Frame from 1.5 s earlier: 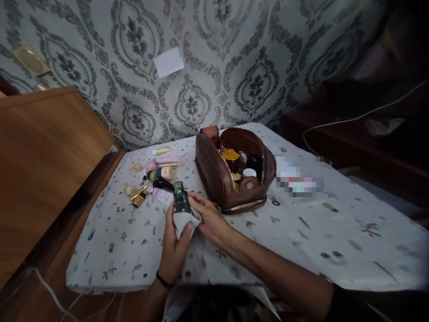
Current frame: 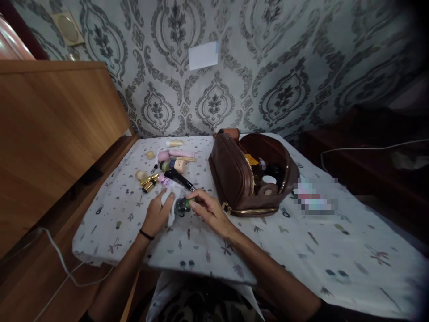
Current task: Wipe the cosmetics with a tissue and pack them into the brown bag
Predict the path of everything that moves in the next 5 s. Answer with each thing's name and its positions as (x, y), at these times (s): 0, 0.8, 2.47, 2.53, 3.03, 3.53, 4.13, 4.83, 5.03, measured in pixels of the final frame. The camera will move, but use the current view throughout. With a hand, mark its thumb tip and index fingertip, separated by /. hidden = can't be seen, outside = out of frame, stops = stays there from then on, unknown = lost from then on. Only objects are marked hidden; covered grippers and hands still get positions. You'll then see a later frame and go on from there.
dark green bottle: (182, 206) (179, 200) (179, 203) (177, 200) (231, 190) (328, 146) (340, 125) (271, 137) (255, 144)
white tissue: (170, 206) (161, 204) (156, 214) (154, 213) (187, 195) (228, 173) (232, 170) (229, 164) (229, 161)
left hand: (175, 194)/(175, 197) (168, 194)/(165, 192) (165, 196)/(164, 199) (163, 192)/(164, 194) unknown
right hand: (189, 201)/(187, 202) (189, 200)/(191, 197) (194, 202)/(194, 194) (197, 201)/(197, 192) (240, 225)/(244, 209) (347, 160)/(358, 150) (365, 120)/(364, 117) (272, 130)/(272, 126) (253, 138)/(251, 133)

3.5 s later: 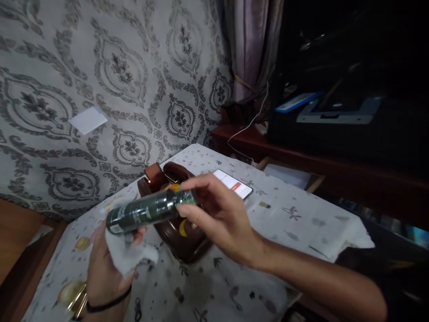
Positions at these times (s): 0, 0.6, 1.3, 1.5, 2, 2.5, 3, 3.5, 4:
dark green bottle: (147, 211) (161, 177) (154, 186) (153, 191) (155, 189) stops
white tissue: (127, 253) (143, 233) (140, 225) (139, 222) (141, 226) (142, 215) (135, 229) (122, 265) (129, 284)
left hand: (133, 217)/(141, 208) (143, 204)/(146, 213) (134, 212)/(145, 203) (134, 213)/(145, 203) (135, 212)/(145, 202) (138, 212)/(149, 198) (128, 224)/(131, 207) (115, 254)/(122, 242) (120, 269)/(123, 258)
right hand: (177, 206)/(179, 193) (174, 164)/(177, 156) (150, 177)/(150, 173) (149, 186)/(145, 182) (153, 190)/(150, 187) (156, 192)/(152, 184) (159, 182)/(154, 184) (164, 186)/(164, 188) (174, 197)/(173, 192)

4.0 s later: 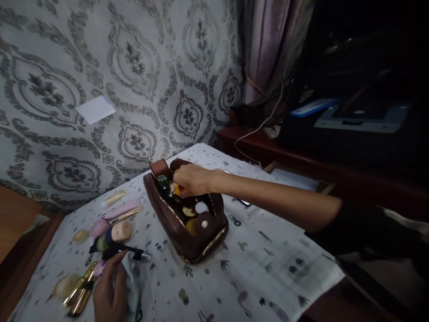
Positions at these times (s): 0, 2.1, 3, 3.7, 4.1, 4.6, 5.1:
amber jar with gold lid: (180, 191) (172, 175) (174, 180) stops
right hand: (184, 194)/(182, 189) (177, 177)/(168, 176) (177, 182)/(171, 180) (173, 178)/(164, 178) (178, 182)/(170, 180) stops

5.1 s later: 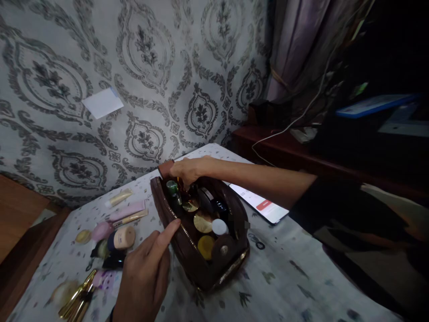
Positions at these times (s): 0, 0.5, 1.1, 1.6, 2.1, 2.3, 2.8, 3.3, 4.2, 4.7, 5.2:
dark green bottle: (174, 191) (174, 191) (174, 191) (174, 191) (172, 187) (173, 188) (171, 188) (160, 196) hidden hidden hidden
white tissue: hidden hidden hidden hidden hidden hidden hidden hidden (108, 297) (115, 301) (99, 288)
black tube with silver cap: (114, 262) (114, 262) (114, 262) (114, 262) (114, 262) (114, 262) (114, 262) (114, 262) (123, 267) (119, 267) outside
amber jar with gold lid: (183, 186) (182, 187) (186, 193) stops
left hand: (165, 247)/(178, 221) (165, 247)/(179, 221) (166, 238)/(183, 217) (169, 242)/(183, 218) (168, 244)/(182, 220) (168, 244)/(181, 221) (169, 244)/(182, 217) (138, 272)/(141, 290) (116, 288)/(108, 288) (112, 289)/(113, 282) (105, 279)/(94, 276)
right hand: (190, 190)/(179, 186) (190, 191)/(183, 187) (194, 203)/(188, 191) (189, 204)/(188, 192) (179, 188)/(170, 182) (178, 189)/(170, 184) (177, 191)/(169, 182) (168, 185)/(175, 194) (142, 278)/(133, 272) (122, 293)/(129, 276) outside

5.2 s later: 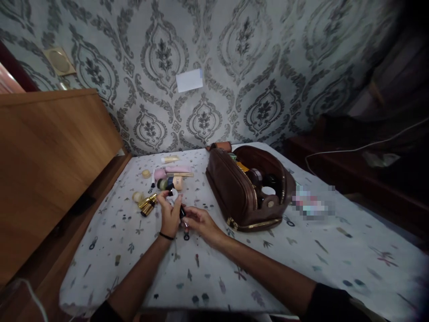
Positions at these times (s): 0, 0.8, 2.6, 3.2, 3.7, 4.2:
white tissue: (173, 199) (163, 200) (173, 198) (188, 202) (184, 206) (180, 209)
black tube with silver cap: (182, 213) (178, 208) (182, 206) (184, 192) (184, 208) (185, 195)
left hand: (179, 195)/(169, 192) (158, 186)/(163, 189) (172, 186)/(171, 183) (195, 202)/(181, 180) unknown
right hand: (182, 219)/(179, 216) (185, 222)/(189, 218) (187, 217)/(190, 217) (195, 210)/(194, 216) (190, 216)/(188, 219) (192, 211)/(192, 212)

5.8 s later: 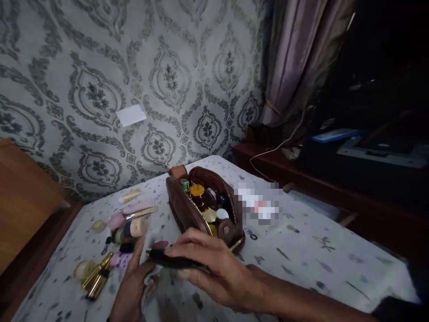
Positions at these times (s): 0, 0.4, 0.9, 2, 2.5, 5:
white tissue: (153, 259) (176, 224) hidden hidden hidden hidden
black tube with silver cap: (173, 260) (216, 160) (195, 159) (183, 180) (182, 181) hidden
left hand: (156, 256)/(157, 241) (175, 212)/(167, 230) (180, 189)/(186, 181) (178, 191)/(187, 185) (178, 191)/(186, 184) (159, 211)/(156, 204)
right hand: (182, 276)/(160, 256) (217, 162)/(213, 158) (195, 151)/(200, 160) (186, 179)/(188, 187) (191, 181)/(181, 187) (147, 273)/(161, 285)

